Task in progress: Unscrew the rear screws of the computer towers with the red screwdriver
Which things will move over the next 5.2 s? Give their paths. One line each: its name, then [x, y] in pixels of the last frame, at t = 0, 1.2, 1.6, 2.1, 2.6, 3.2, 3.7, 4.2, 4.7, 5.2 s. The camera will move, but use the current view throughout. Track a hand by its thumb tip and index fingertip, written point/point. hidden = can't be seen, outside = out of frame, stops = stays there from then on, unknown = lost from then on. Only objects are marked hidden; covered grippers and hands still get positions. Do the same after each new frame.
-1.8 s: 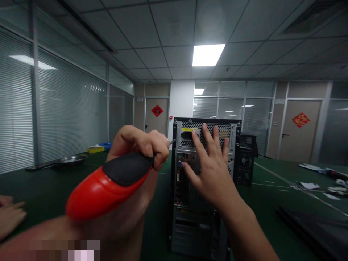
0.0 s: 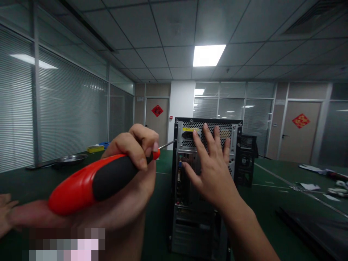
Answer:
red and black screwdriver: [109, 178] hidden [115, 190] [121, 191] [123, 177] [125, 169] [123, 170] hidden hidden hidden

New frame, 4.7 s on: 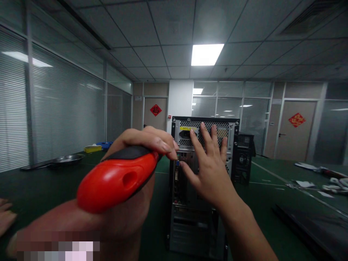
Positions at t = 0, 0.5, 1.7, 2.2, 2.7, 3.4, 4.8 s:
red and black screwdriver: hidden hidden [164, 147] [164, 146] [178, 148] [221, 177] [151, 170]
computer tower with silver rear: hidden hidden [218, 183] [225, 182] [237, 182] [232, 191] hidden
right hand: [184, 161]/[192, 132] [225, 143]/[250, 123] [237, 139]/[224, 142] [238, 140]/[228, 137] [252, 140]/[236, 146] [263, 139]/[246, 144] unknown

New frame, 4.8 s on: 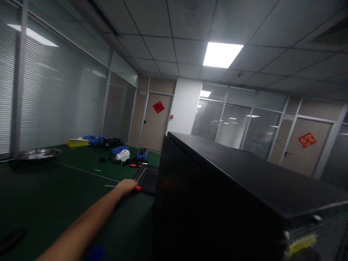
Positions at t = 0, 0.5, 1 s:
red and black screwdriver: [133, 188] [133, 179] [104, 140]
black side panel: [148, 179] [146, 174] [138, 144]
left hand: [137, 191]/[138, 185] [136, 182]/[138, 176] [111, 149]/[111, 142]

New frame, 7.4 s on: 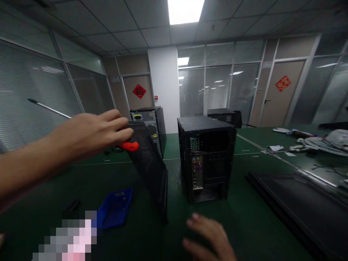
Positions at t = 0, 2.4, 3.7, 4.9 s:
red and black screwdriver: [117, 142] [159, 171] [161, 173] [166, 179]
black side panel: [151, 168] [164, 163] [166, 160] [166, 152]
black computer tower with empty power bay: [207, 158] [188, 160] [187, 156] [188, 156]
left hand: [123, 129]/[125, 129] [167, 168]/[164, 162] [170, 172]/[166, 160] [173, 182]/[167, 163]

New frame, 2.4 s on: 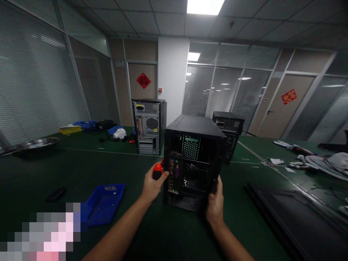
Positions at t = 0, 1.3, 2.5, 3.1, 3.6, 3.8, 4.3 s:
red and black screwdriver: [158, 171] [160, 175] [166, 184] [211, 195] [193, 171] [193, 171] [154, 191]
black side panel: [164, 163] [167, 161] [169, 152] [168, 153] [168, 158] [168, 158] [168, 152]
left hand: [168, 170]/[164, 162] [170, 175]/[167, 161] [173, 186]/[169, 164] [177, 197]/[169, 165] [169, 187]/[166, 165] [171, 188]/[167, 165] [167, 188]/[169, 169]

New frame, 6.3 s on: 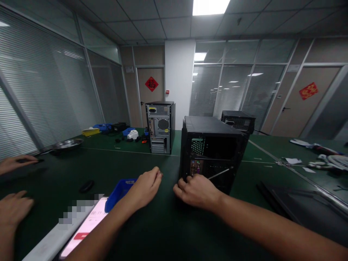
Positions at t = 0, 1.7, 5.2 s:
red and black screwdriver: [213, 177] [260, 197] hidden
left hand: [163, 174]/[163, 178] [189, 154]/[190, 152] [189, 153]/[183, 137]
right hand: [180, 191]/[178, 188] [264, 195]/[255, 188] unknown

